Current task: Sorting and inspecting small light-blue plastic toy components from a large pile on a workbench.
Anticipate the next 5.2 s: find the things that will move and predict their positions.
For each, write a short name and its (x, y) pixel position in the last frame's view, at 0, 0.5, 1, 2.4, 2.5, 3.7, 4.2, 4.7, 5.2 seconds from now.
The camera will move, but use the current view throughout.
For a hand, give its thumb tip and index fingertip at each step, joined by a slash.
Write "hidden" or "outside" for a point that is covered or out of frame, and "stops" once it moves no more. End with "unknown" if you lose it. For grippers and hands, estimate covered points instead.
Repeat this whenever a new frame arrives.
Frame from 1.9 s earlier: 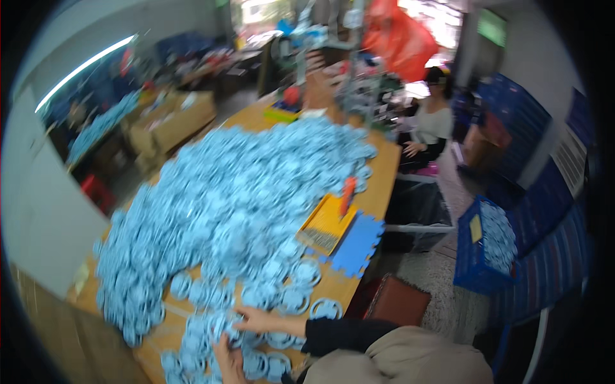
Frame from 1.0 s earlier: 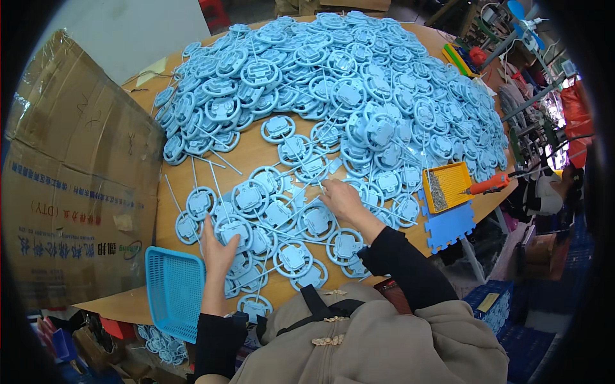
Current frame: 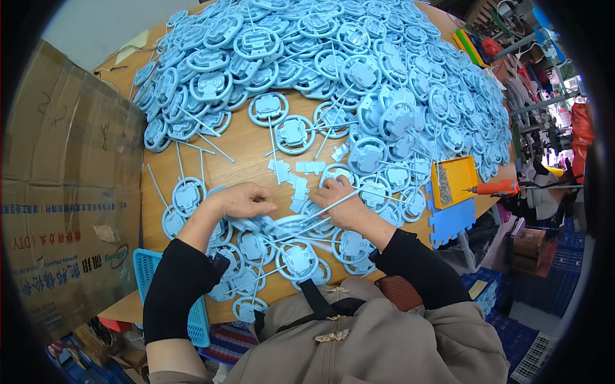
light-blue toy steering wheel with rod: (290, 227) (292, 242) (300, 189) (273, 217) (273, 217) hidden hidden hidden hidden
light-blue toy steering wheel with rod: (268, 108) (268, 108) (268, 108) (241, 119) stops
light-blue toy steering wheel with rod: (293, 134) (293, 134) (293, 134) (276, 117) (269, 122) (317, 135) (233, 136) (300, 171) (295, 171)
small light-blue plastic cover: hidden hidden hidden (317, 167) (315, 167) hidden (320, 177) (306, 179) (301, 179)
left hand: (273, 208)/(263, 211) (300, 230)/(293, 232) (285, 153)/(279, 159) (281, 135)/(281, 99) (274, 140)/(275, 105) (311, 144)/(315, 110) (228, 139)/(231, 131) (294, 178)/(287, 165) (292, 184)/(281, 168)
right hand: (321, 213)/(318, 201) (324, 218)/(323, 215) (328, 153)/(329, 140) (320, 178)/(322, 170) (320, 176)/(321, 169) (343, 186)/(348, 185) (333, 186)/(331, 176) (318, 174)/(319, 176) (312, 175)/(317, 173)

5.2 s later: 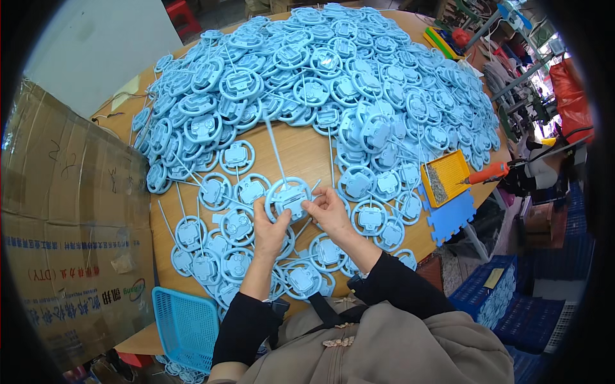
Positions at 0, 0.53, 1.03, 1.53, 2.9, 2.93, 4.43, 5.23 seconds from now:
light-blue toy steering wheel with rod: (289, 200) (277, 208) (254, 198) (229, 198) stops
light-blue toy steering wheel with rod: hidden (330, 208) (311, 191) (291, 175) (291, 201) (290, 202) hidden (305, 178)
light-blue toy steering wheel with rod: hidden hidden hidden hidden hidden hidden (281, 116) (302, 197)
small light-blue plastic cover: (296, 206) (280, 217) (258, 204) hidden hidden hidden hidden hidden
small light-blue plastic cover: hidden hidden hidden hidden hidden hidden (331, 186) (315, 192)
left hand: (288, 212)/(276, 199) (277, 217)/(262, 206) (254, 203)/(247, 195) (276, 195)/(258, 164) (290, 200)/(283, 186) (290, 201)/(283, 187) (270, 107)/(277, 112) (296, 220)/(291, 206)
right hand: (305, 201)/(309, 199) (289, 209)/(291, 212) (293, 186)/(304, 170) (328, 183)/(318, 181) (304, 197)/(308, 189) (303, 197)/(307, 188) (335, 184)/(333, 182) (319, 195)/(318, 194)

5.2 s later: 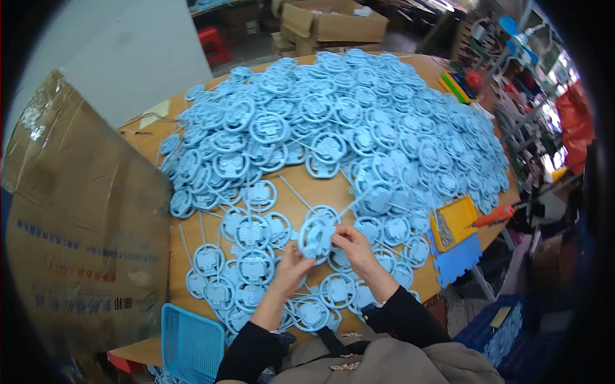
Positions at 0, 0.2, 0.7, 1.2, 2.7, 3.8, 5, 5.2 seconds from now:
light-blue toy steering wheel with rod: (324, 219) (324, 219) (324, 219) (324, 219) (324, 219) (324, 219) (318, 190) (329, 192)
light-blue toy steering wheel with rod: (317, 237) (310, 259) (312, 239) (305, 246) (289, 199) (302, 240) (273, 251) (262, 257)
small light-blue plastic cover: (330, 233) (314, 254) (319, 242) (308, 252) (294, 202) hidden hidden hidden
left hand: (310, 257)/(306, 244) (301, 247)/(306, 240) (315, 248)/(304, 235) (308, 253)/(296, 240) (290, 197)/(289, 186) (298, 243)/(295, 231) (272, 250)/(264, 238) (264, 257)/(249, 242)
right hand: (333, 236)/(332, 235) (320, 251)/(321, 248) (328, 243)/(329, 247) (315, 245)/(317, 243) (330, 235)/(329, 225) (307, 254)/(308, 238) (300, 220)/(302, 200) (317, 215)/(318, 205)

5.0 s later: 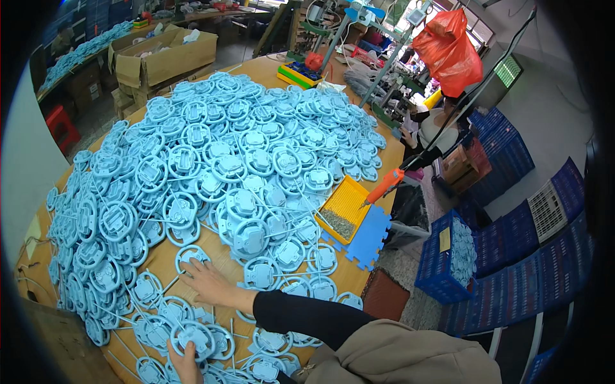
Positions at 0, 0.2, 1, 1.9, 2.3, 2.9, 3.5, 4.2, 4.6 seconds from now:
light-blue toy steering wheel with rod: (192, 260) (205, 255) (211, 251) stops
light-blue toy steering wheel with rod: hidden hidden (181, 229) (181, 229) (188, 224) (198, 231) (218, 307) (238, 324) (242, 335)
small light-blue plastic cover: hidden hidden (219, 298) (239, 287) (239, 287) (238, 287) (240, 301) (244, 326) (253, 335)
left hand: (189, 342)/(176, 331) (189, 349)/(168, 340) (193, 336)/(176, 325) (175, 251)/(153, 240) (197, 243)/(176, 235) (193, 237)/(194, 233) (208, 306)/(215, 294) (220, 322)/(234, 303) (247, 340)/(235, 319)
right hand: (195, 296)/(184, 276) (208, 281)/(203, 270) (219, 299)/(218, 291) (247, 298)/(245, 297) (248, 300)/(244, 299) (247, 299)/(242, 297) (233, 317)/(230, 316) (266, 322)/(259, 321) (270, 330)/(255, 310)

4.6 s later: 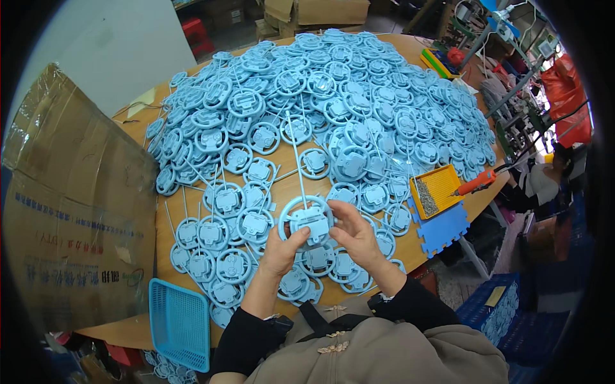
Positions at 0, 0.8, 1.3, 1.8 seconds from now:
light-blue toy steering wheel with rod: (307, 222) (224, 240) (218, 228) (218, 228)
small light-blue plastic cover: (314, 228) (231, 245) hidden hidden
left hand: (307, 229)/(308, 211) (225, 244)/(221, 235) (330, 327)/(342, 299) (281, 258)/(288, 248)
right hand: (332, 229)/(331, 206) (289, 216)/(286, 205) (289, 211)/(288, 206) (301, 215)/(300, 209)

